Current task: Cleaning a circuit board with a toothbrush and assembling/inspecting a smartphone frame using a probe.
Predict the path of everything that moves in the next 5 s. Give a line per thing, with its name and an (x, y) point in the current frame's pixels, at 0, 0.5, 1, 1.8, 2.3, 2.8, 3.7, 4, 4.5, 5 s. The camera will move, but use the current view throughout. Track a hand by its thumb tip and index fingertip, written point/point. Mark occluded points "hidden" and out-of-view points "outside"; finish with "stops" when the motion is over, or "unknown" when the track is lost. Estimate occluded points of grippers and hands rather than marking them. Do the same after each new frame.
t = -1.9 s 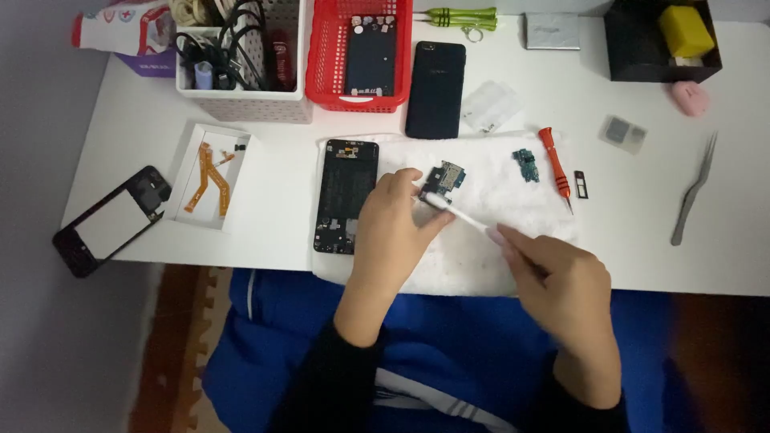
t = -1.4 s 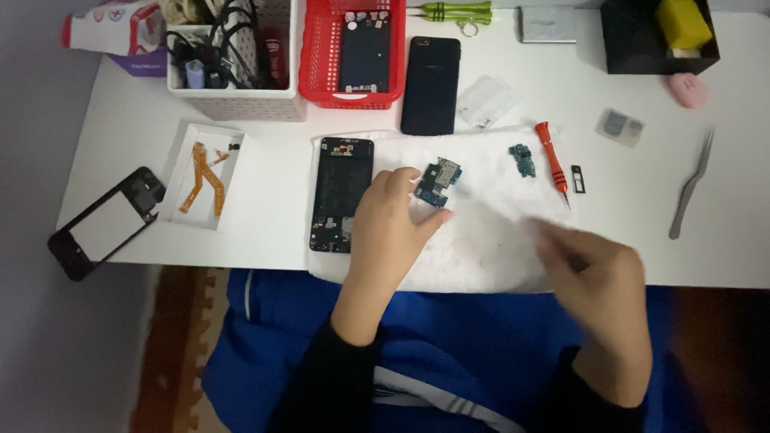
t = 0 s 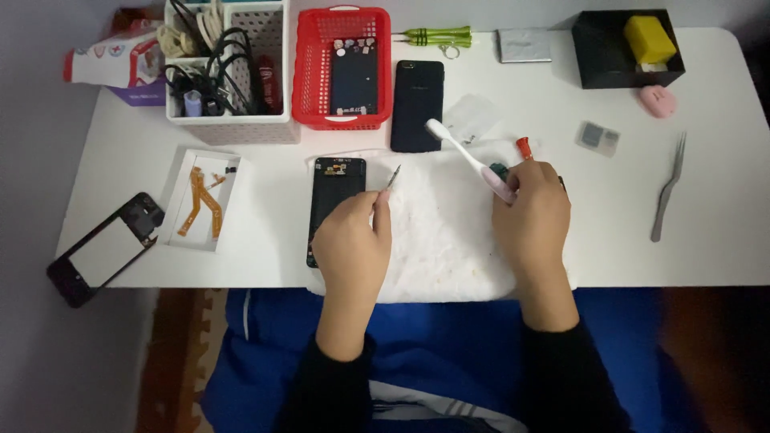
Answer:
white and pink toothbrush: (481, 168) (476, 216) (507, 203) (506, 227) (504, 236) (503, 231) (480, 226) (488, 209) (492, 204) (480, 219)
larger circuit board with metal shield: (392, 179) (402, 191) stops
small blue-green circuit board: (500, 174) (462, 226) (451, 215) (447, 222) (450, 218) (447, 217) (430, 201) stops
left hand: (385, 197)/(378, 197) (444, 239)/(454, 218) (448, 221)/(445, 210) (455, 245)/(439, 253) (453, 246)/(442, 249) (452, 244)/(444, 247) (420, 218)/(417, 228) (425, 222)/(420, 221) stops
right hand: (507, 193)/(511, 189) (487, 238)/(493, 217) (527, 220)/(513, 205) (529, 237)/(518, 228) (528, 245)/(514, 238) (529, 242)/(518, 235) (504, 238)/(491, 226) (506, 222)/(504, 210) (510, 217)/(506, 205) (506, 229)/(497, 217)

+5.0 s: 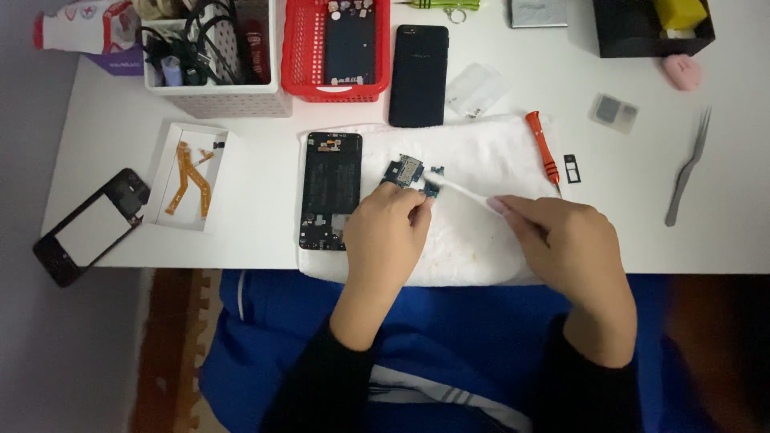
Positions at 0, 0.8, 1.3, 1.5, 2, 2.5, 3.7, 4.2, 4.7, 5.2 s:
white and pink toothbrush: (485, 201) (492, 196) (490, 202) (482, 204) (480, 207) (491, 192) (490, 187) (487, 189) (537, 155) (529, 160)
small blue-green circuit board: (433, 182) (433, 183) (432, 181) (433, 182) (434, 180) (433, 182) (435, 179) (433, 181) (431, 183) (397, 170)
left hand: (425, 203)/(422, 200) (425, 203)/(421, 208) (425, 204)/(419, 211) (425, 202)/(421, 209) (426, 202)/(420, 211) (426, 203)/(420, 213) (426, 202)/(422, 208) (426, 202)/(422, 205) (443, 201)/(416, 189) (400, 178)/(399, 186)
right hand: (512, 212)/(503, 198) (520, 209)/(506, 197) (519, 216)/(503, 203) (514, 221)/(497, 207) (505, 218)/(494, 208) (516, 207)/(506, 195) (516, 202)/(508, 189) (508, 202)/(502, 194) (554, 172)/(546, 165) (549, 180)/(540, 164)

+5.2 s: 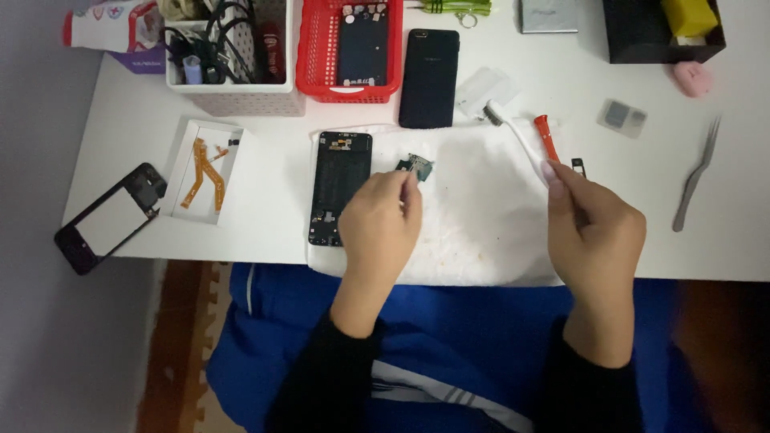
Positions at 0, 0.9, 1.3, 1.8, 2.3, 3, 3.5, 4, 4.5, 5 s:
white and pink toothbrush: (538, 164) (561, 162) (643, 163) (684, 168) (679, 137) (659, 140) (651, 140) stops
larger circuit board with metal shield: (416, 166) (414, 172) (411, 171) (526, 159) (526, 171) stops
small blue-green circuit board: (408, 171) (421, 168) (412, 174) (521, 160) (501, 178) stops
white tray with orange flex cables: (206, 172) (206, 172) (206, 172) (206, 172) (206, 172) (220, 192) (256, 203) (238, 175) stops
hollow black phone frame: (111, 219) (111, 219) (111, 219) (111, 219) (111, 219) (111, 219) (111, 219) (111, 219) (112, 224) (414, 217)
left hand: (410, 179)/(409, 187) (419, 185)/(394, 152) (407, 188)/(388, 151) (510, 174)/(507, 139) (329, 244)/(310, 216) (246, 235)/(175, 207) (281, 250)/(217, 222) (262, 214)/(189, 186) (83, 274)/(95, 265) (404, 266)/(404, 256)
right hand: (557, 183)/(549, 167) (586, 186)/(581, 172) (667, 187)/(654, 172) (709, 198)/(690, 177) (672, 178)/(656, 162) (647, 182)/(647, 157) (643, 180)/(643, 158) (639, 179)/(639, 157) (637, 184)/(640, 163) (642, 180)/(647, 157)

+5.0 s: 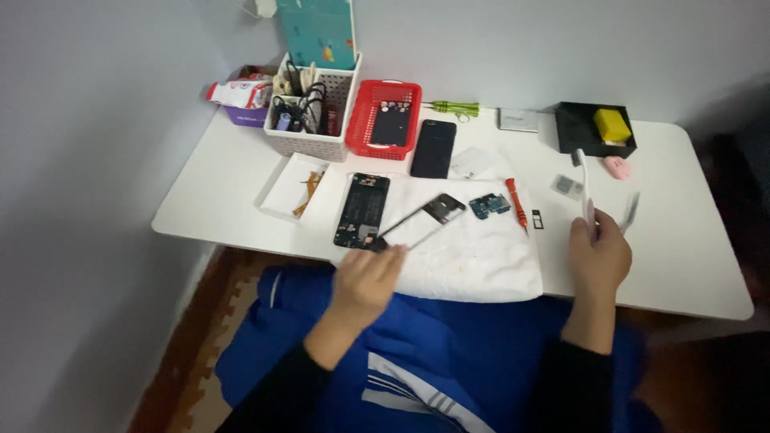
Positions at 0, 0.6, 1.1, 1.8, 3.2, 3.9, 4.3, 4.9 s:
white and pink toothbrush: (588, 200) (569, 202) (466, 219) (469, 221) (488, 226) (500, 231) (516, 214) (467, 220)
hollow black phone frame: (415, 225) (432, 228) (434, 231) stops
left hand: (405, 256)/(405, 246) (453, 287)/(450, 262) (442, 284)/(437, 272) (456, 299)/(455, 255) (449, 295)/(456, 258) stops
right hand: (582, 223)/(589, 212) (579, 217)/(575, 214) (479, 231)/(476, 219) (477, 235)/(476, 224) (498, 239)/(497, 231) (513, 241)/(513, 234) (525, 233)/(520, 215) (481, 241)/(475, 224)

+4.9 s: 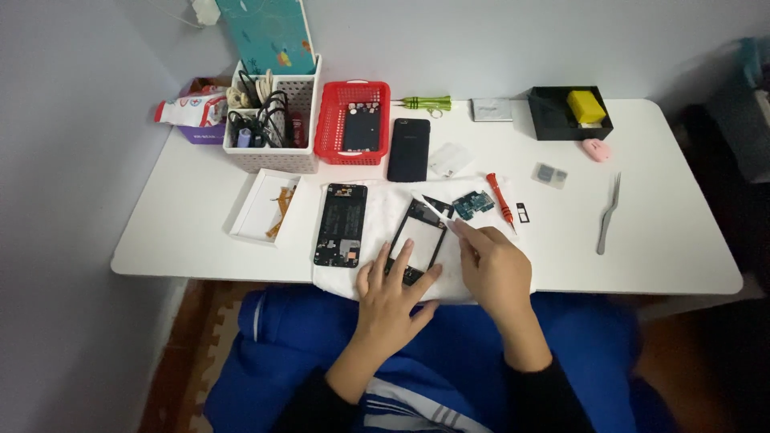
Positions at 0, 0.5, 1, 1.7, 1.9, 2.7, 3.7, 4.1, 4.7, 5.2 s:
white and pink toothbrush: (448, 223) (447, 222) (446, 220) (450, 216) (438, 237) (447, 227) (466, 232) (479, 234) (491, 228) (487, 223)
right hand: (464, 243)/(456, 225) (467, 243)/(457, 226) (465, 238)/(456, 225) (469, 234)/(462, 225) (459, 244)/(452, 237) (469, 244)/(462, 237) (487, 244)/(480, 237) (505, 247)/(496, 238) (513, 244)/(508, 234) (509, 241)/(501, 227)

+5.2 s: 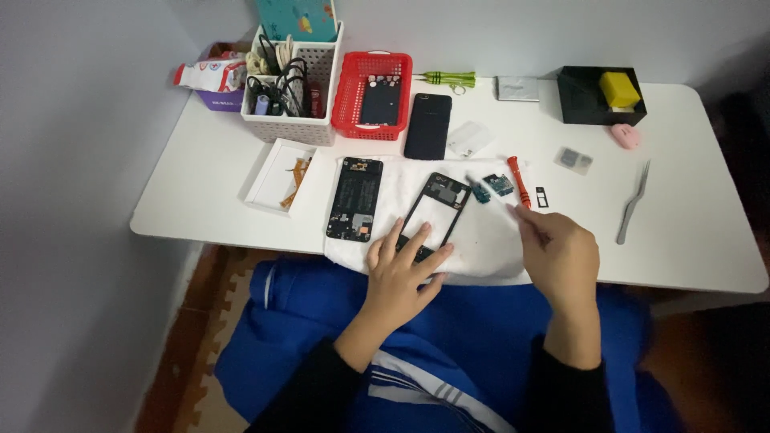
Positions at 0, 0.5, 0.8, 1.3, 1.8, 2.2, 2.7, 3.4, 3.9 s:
white and pink toothbrush: (505, 206) (473, 200) (505, 213) (479, 213) (475, 221) (492, 221) (500, 227) (492, 206) (493, 206)
right hand: (526, 225)/(520, 211) (494, 221)/(485, 208) (525, 229)/(520, 220) (495, 229)/(492, 221) (494, 234)/(487, 225) (513, 233)/(507, 224) (522, 240)/(514, 230) (509, 220)/(502, 211) (511, 225)/(504, 214)

